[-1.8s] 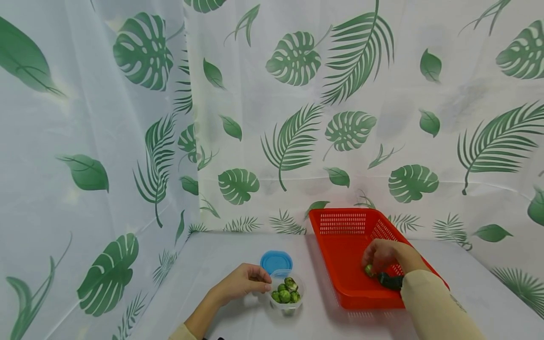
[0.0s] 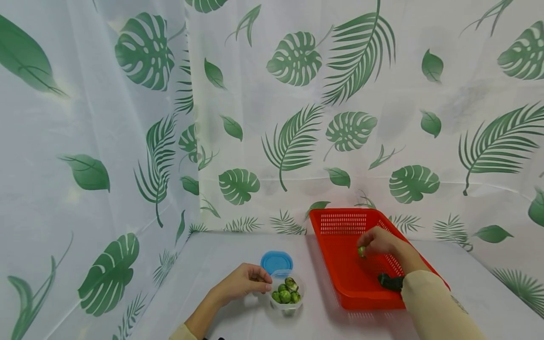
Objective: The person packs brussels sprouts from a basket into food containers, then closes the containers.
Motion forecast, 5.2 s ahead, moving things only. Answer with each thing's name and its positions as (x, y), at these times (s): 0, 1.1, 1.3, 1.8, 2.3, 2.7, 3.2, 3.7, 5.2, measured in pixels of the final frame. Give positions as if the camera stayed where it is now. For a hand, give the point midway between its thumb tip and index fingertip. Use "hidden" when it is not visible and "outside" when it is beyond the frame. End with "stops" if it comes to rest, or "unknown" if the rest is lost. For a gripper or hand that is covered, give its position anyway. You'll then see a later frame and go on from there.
brussels sprout: (362, 251) (342, 232) (339, 228) (328, 220) (319, 220) (312, 221) (304, 227) (298, 236) (284, 261)
right hand: (368, 250) (347, 229) (345, 226) (335, 219) (326, 219) (318, 221) (309, 227) (304, 236) (291, 261)

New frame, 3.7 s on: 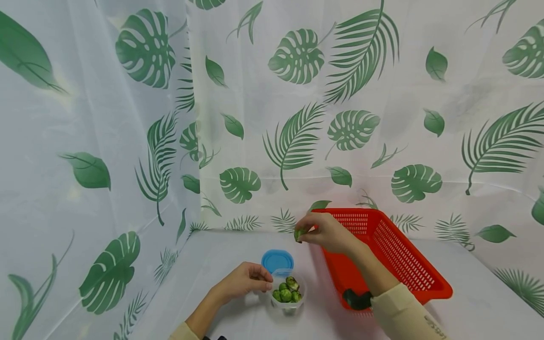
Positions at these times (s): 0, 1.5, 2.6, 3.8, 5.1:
brussels sprout: (299, 235) (285, 260) (281, 271) (279, 279) (279, 283)
right hand: (305, 236) (292, 260) (289, 271) (287, 279) (285, 281)

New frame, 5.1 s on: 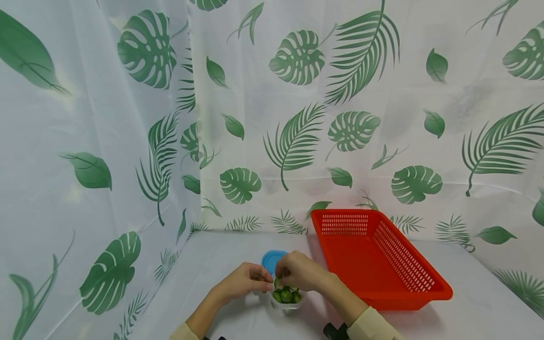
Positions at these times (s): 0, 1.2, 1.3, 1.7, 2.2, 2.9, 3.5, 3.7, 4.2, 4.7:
blue plastic lid: (271, 260) (271, 260) (271, 260) (271, 260) (271, 260) (271, 260) (278, 259) (278, 258) (279, 254) (279, 250)
left hand: (282, 283) (282, 282) (281, 280) (274, 263) (272, 258) (272, 258) (276, 260) (276, 259) (276, 253) (277, 248)
right hand: (285, 282) (281, 266) (281, 265) (286, 256) (297, 250) (300, 253) (299, 260) (300, 258) (299, 252) (300, 248)

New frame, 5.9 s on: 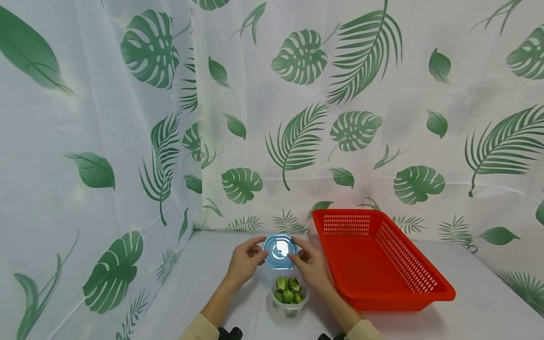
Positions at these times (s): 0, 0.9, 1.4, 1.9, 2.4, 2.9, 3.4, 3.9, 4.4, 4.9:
blue plastic lid: (280, 252) (283, 261) (286, 274) (287, 278) (288, 286) stops
left hand: (277, 245) (280, 253) (285, 261) (284, 265) (286, 271) (287, 276) stops
right hand: (298, 245) (299, 248) (295, 254) (297, 258) (295, 265) (294, 268) stops

